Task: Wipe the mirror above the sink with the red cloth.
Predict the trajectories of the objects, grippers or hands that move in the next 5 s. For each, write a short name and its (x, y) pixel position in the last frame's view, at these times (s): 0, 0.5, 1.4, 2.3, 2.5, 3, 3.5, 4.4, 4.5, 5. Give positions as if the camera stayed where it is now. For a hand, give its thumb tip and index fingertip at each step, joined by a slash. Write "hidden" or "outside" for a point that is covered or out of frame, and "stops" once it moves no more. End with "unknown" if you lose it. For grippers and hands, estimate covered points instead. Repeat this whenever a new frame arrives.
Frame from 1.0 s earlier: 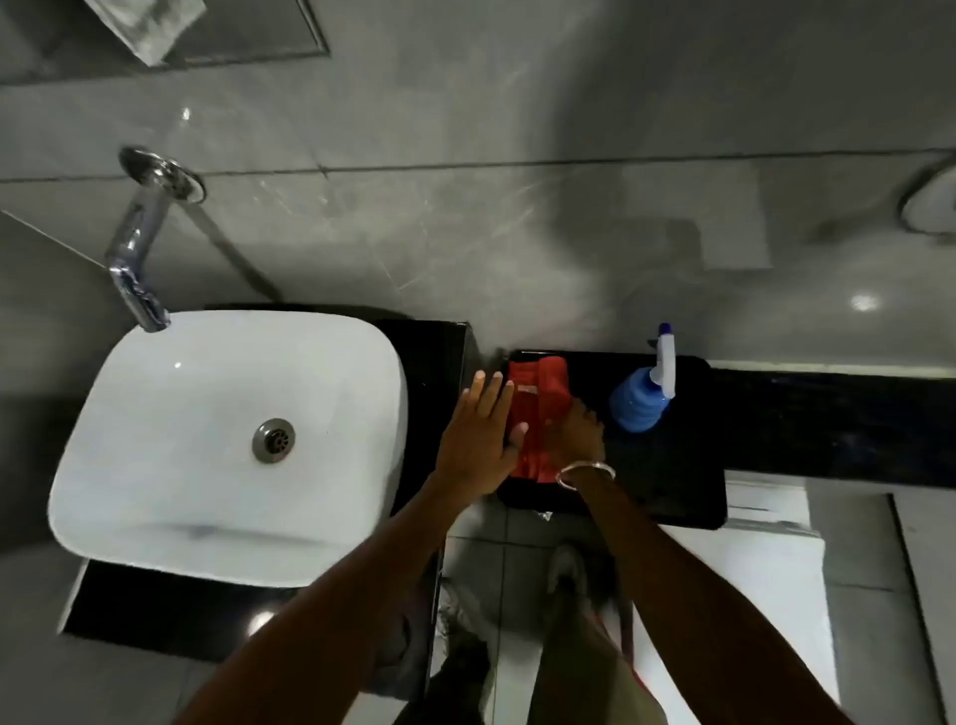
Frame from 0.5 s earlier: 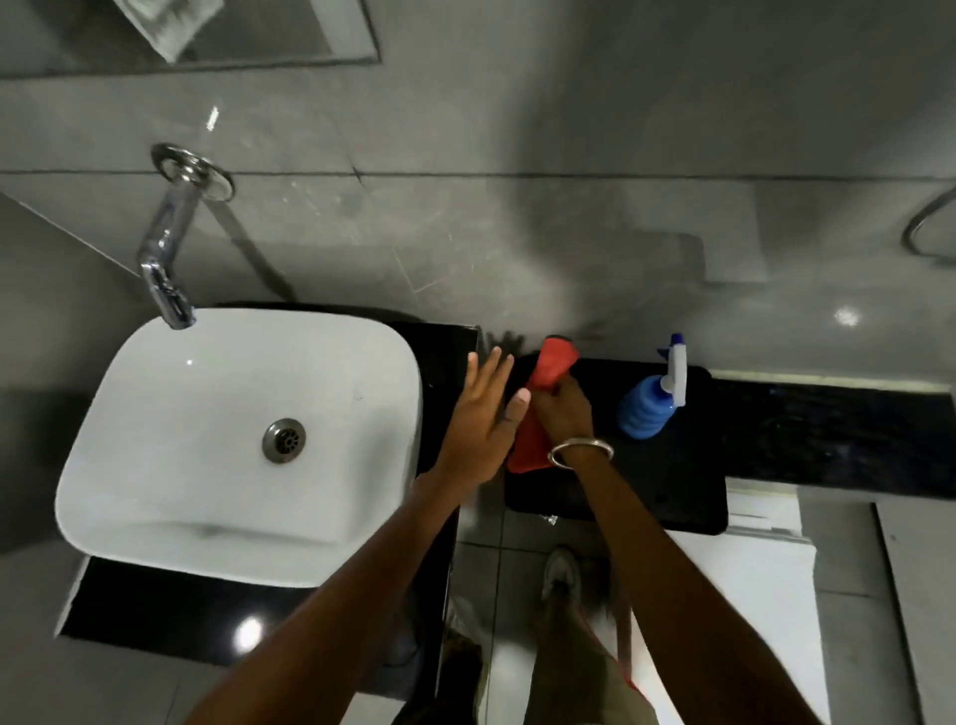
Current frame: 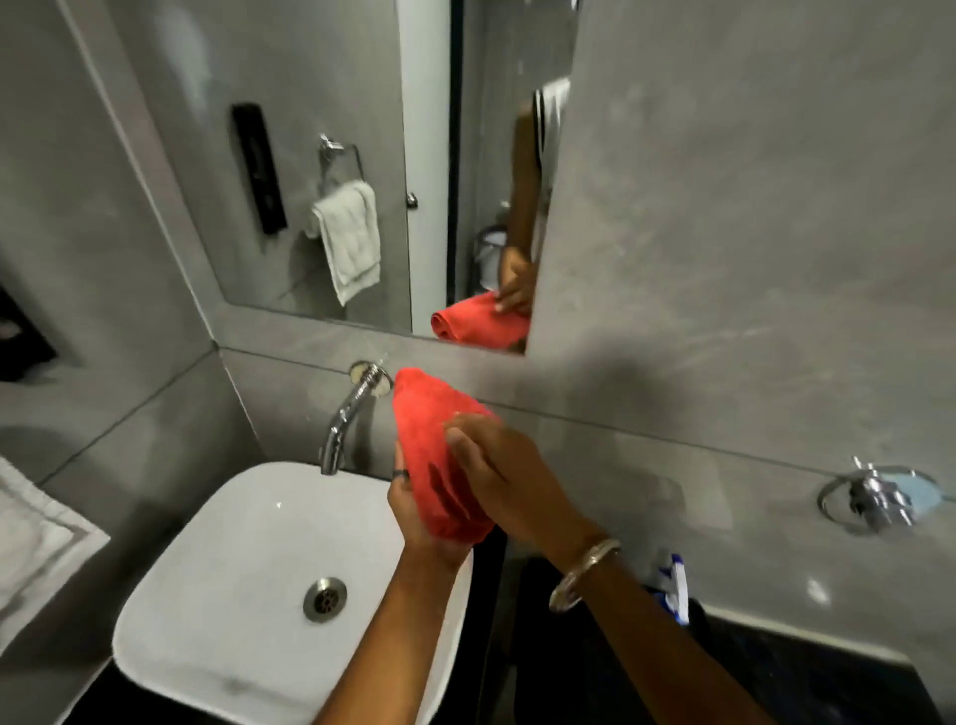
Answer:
red cloth: (444, 451) outside outside (519, 147) (507, 259) (508, 252) outside outside outside outside
left hand: (416, 442)/(469, 431) outside outside (571, 161)/(537, 97) (545, 280)/(520, 231) (545, 266)/(524, 215) outside outside outside outside
right hand: (459, 434)/(453, 455) outside outside outside (607, 42)/outside (612, 34)/outside outside outside outside outside

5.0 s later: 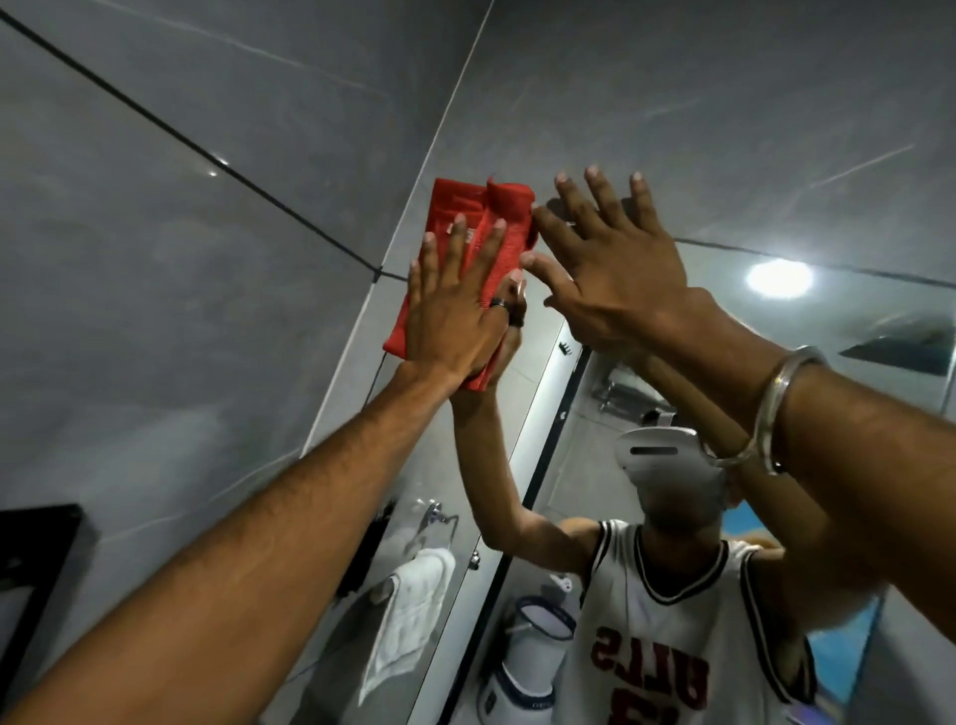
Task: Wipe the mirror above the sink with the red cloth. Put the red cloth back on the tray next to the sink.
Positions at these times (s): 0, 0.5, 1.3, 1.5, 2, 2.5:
red cloth: (466, 277) (387, 480) (437, 724) outside outside outside
left hand: (513, 286)/(489, 225) (430, 501)/(409, 440) outside/(457, 684) outside outside outside
right hand: (524, 253)/(537, 189) (430, 455)/(455, 361) outside outside outside outside

